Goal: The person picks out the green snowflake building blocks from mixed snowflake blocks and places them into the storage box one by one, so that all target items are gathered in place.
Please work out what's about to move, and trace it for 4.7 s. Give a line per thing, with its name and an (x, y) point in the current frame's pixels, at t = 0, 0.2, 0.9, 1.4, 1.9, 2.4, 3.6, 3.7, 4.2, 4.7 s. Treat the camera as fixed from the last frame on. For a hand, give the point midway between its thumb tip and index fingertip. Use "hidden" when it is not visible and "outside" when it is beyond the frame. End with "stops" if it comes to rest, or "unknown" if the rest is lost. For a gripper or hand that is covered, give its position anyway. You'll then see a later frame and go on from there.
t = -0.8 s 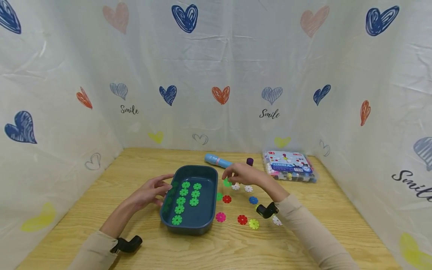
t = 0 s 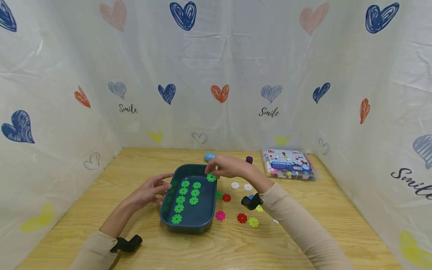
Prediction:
green snowflake block: (211, 177) (205, 180) (193, 196) (192, 204) (191, 211) stops
right hand: (206, 177) (200, 179) (186, 195) (186, 201) (186, 204) (193, 188) (222, 191) (222, 192) (217, 197) (216, 196)

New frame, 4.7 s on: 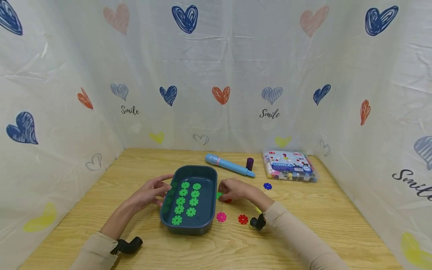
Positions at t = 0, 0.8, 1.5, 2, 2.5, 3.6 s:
green snowflake block: (219, 196) (222, 192) (227, 179) (222, 172) (209, 172) (192, 206)
right hand: (217, 197) (222, 193) (225, 179) (219, 170) (205, 171) (186, 204)

